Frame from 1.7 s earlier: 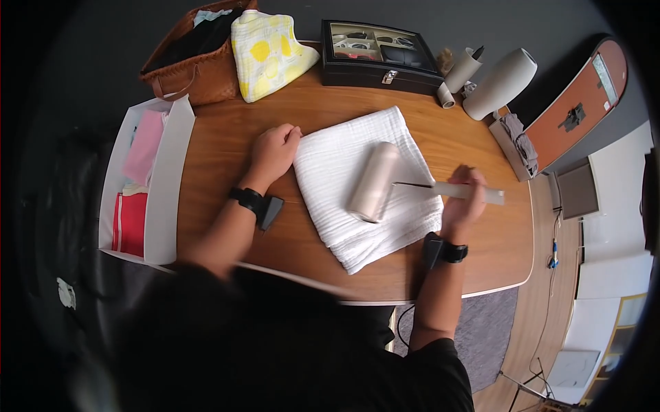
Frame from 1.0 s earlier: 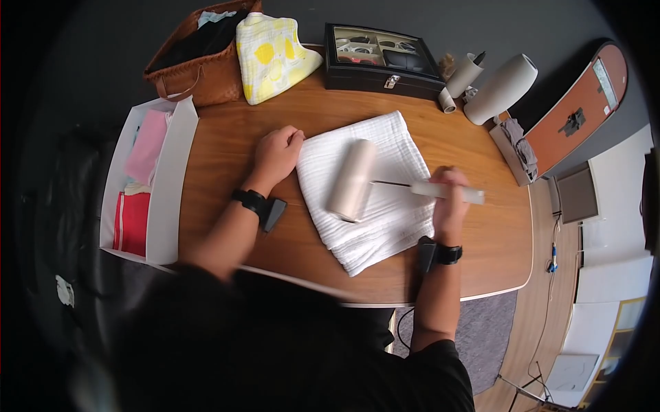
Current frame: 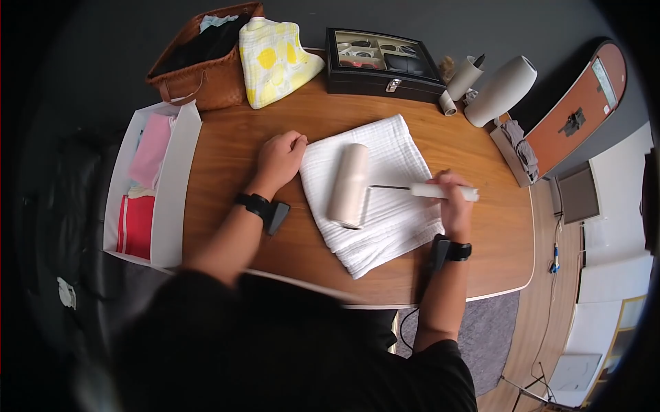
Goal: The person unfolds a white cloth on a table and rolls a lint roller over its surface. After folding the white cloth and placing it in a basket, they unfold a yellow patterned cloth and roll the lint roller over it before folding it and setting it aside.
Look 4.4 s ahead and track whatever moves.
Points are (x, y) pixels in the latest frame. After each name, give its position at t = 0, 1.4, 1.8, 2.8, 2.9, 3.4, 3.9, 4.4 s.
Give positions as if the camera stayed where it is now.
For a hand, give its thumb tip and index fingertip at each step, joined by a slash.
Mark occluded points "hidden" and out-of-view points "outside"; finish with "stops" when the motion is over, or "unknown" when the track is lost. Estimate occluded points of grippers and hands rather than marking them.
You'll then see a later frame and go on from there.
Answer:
lint roller: (350, 185) (327, 192) (336, 192) (334, 192) (334, 192) (332, 190) (336, 167) (385, 181)
white cloth: (369, 193) (370, 193) (369, 193) (369, 193) (369, 193) (369, 190) (368, 179) (369, 179)
left hand: (305, 137)/(301, 142) (305, 139)/(301, 143) (305, 138)/(301, 144) (319, 147)/(305, 149) (321, 153)/(304, 151) (322, 151)/(305, 148) (322, 136)/(305, 130) (321, 149)/(301, 126)
right hand: (446, 179)/(439, 184) (421, 181)/(415, 188) (412, 197)/(408, 180) (413, 199)/(410, 185) (414, 202)/(409, 184) (413, 198)/(409, 183) (420, 177)/(409, 168) (468, 171)/(460, 170)

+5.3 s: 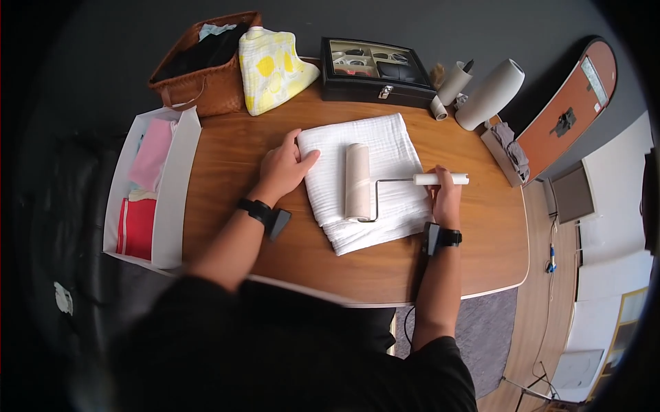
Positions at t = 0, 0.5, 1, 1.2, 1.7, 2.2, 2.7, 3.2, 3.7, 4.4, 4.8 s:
lint roller: (358, 181) (403, 184) (417, 185) (412, 183) (358, 184) (365, 181) (371, 193) (354, 163) (347, 146) (360, 151) (353, 137)
left hand: (317, 154)/(298, 132) (318, 153)/(298, 133) (317, 155)/(297, 132) (315, 150)/(299, 141) (311, 147)/(295, 159) (312, 146)/(295, 159) (311, 148)/(294, 162) (308, 145)/(294, 160) (303, 148)/(295, 158) stops
right hand: (442, 167)/(435, 173) (474, 173)/(469, 179) (485, 178)/(475, 171) (480, 177)/(471, 170) (437, 207)/(430, 199) (410, 192)/(408, 197) (410, 206)/(411, 207) (398, 200)/(399, 190) (387, 193)/(389, 179) (402, 181)/(401, 179) (402, 173)/(399, 169)

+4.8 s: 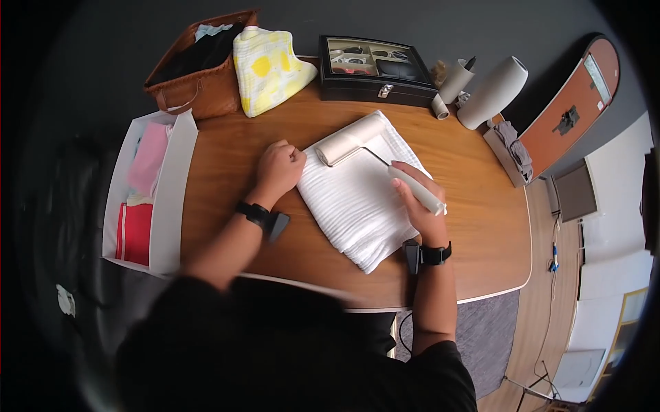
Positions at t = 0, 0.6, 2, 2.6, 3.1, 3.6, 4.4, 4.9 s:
lint roller: (351, 139) (352, 138) (362, 140) (361, 143) (365, 154) (372, 165) (332, 154) (354, 169)
left hand: (299, 152)/(292, 161) (299, 148)/(292, 160) (300, 148)/(293, 160) (299, 147)/(292, 160) (300, 147)/(291, 164) (307, 168)/(290, 172) (293, 141)/(287, 151) (286, 139)/(283, 150)
right hand: (401, 177)/(398, 173) (407, 174)/(399, 172) (417, 168)/(415, 164) (422, 169)/(417, 166) (429, 174)/(425, 181) (441, 177)/(432, 178) (403, 175)/(394, 171) (433, 167)/(421, 172)

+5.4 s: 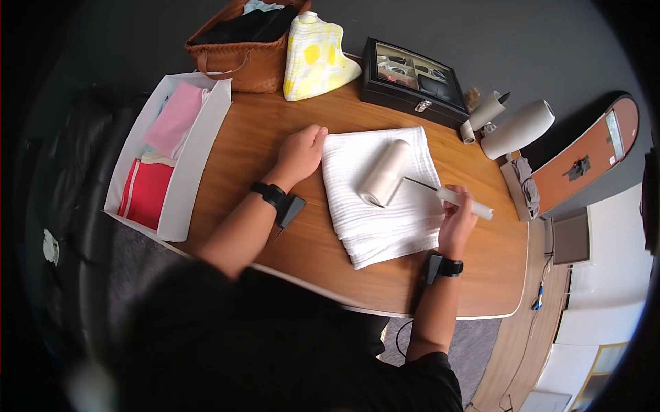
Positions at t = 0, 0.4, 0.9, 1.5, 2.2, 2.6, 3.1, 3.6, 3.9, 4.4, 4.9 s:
lint roller: (386, 173) (356, 151) (378, 175) (375, 181) (383, 204) (397, 213) (346, 225) (426, 227) (359, 224) (427, 216) (403, 207)
left hand: (325, 129)/(319, 140) (325, 127)/(325, 139) (339, 148)/(328, 145) stops
right hand: (467, 189)/(453, 188) (422, 186)/(413, 179) (458, 189)/(443, 189) (457, 193)/(443, 196) (463, 202)/(452, 207) (475, 210)/(468, 215) (430, 211)/(420, 216) (496, 220)/(493, 228) (445, 206)/(437, 212) (498, 216)/(494, 218) (482, 203)/(474, 201)

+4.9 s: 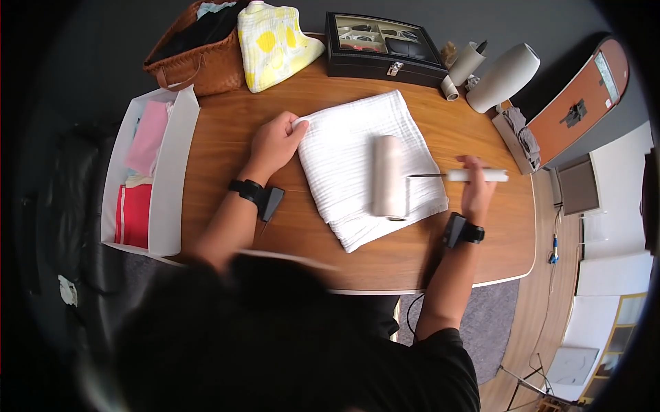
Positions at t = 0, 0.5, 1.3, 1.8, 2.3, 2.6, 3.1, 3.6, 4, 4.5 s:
lint roller: (389, 177) (367, 162) (364, 115) (384, 146) (387, 153) (367, 105) (366, 110) (366, 117) (375, 132) (355, 139)
right hand: (474, 159)/(465, 158) (450, 158)/(444, 158) (412, 158)/(416, 152) (438, 168)/(439, 173) (440, 173)/(436, 174) (409, 153)/(410, 149) (415, 153)/(415, 149) (427, 151)/(421, 147) (452, 150)/(439, 148) (429, 157)/(416, 161)

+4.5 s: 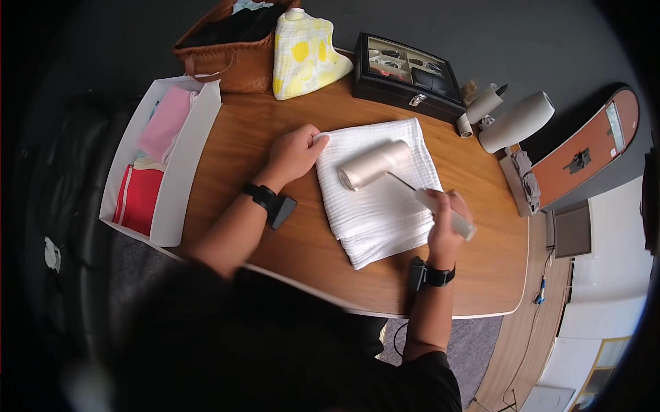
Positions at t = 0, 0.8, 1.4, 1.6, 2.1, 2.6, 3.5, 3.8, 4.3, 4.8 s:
lint roller: (375, 166) (368, 166) (376, 182) (351, 152) (362, 170) (380, 187) (386, 198) (351, 179) (425, 213) (435, 210)
left hand: (326, 137)/(318, 140) (316, 124)/(314, 143) (314, 125)/(317, 142) (311, 123)/(318, 139) (310, 123)/(319, 142) (316, 125)/(320, 143) (318, 126)/(314, 146) (319, 127)/(315, 148) (330, 141)/(319, 143) (335, 155)/(318, 141)
right hand: (441, 193)/(429, 195) (439, 199)/(430, 194) (450, 201)/(437, 199) (418, 193)/(411, 186) (433, 198)/(422, 192) (460, 201)/(447, 200) (475, 199)/(465, 206) (429, 198)/(421, 201) (500, 205)/(491, 210) (503, 208)/(495, 213)

